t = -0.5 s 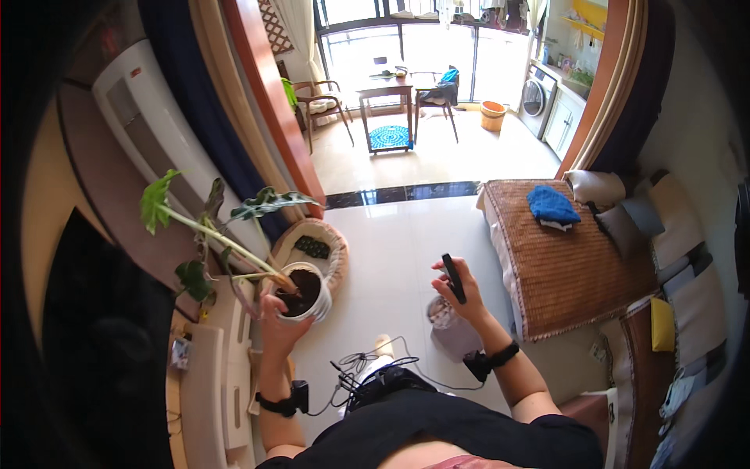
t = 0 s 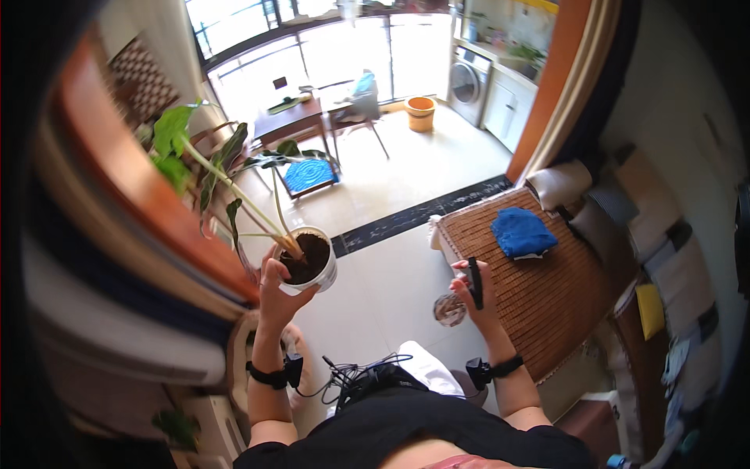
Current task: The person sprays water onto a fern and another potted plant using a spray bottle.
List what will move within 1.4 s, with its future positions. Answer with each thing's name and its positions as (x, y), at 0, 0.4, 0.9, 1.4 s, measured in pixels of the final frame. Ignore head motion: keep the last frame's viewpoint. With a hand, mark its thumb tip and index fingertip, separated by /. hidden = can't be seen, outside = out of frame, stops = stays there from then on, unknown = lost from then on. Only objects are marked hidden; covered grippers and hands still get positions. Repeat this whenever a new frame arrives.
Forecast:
alocasia plant in white pot: (306, 259) (368, 145) (380, 89) (445, 66)
clear spray bottle with black nozzle: (458, 301) (478, 201) (454, 116) (488, 101)
left hand: (315, 285)/(286, 275) (368, 163)/(352, 149) (380, 99)/(370, 90) (443, 72)/(437, 64)
right hand: (453, 284)/(463, 268) (474, 183)/(481, 179) (457, 108)/(462, 106) (487, 94)/(493, 94)

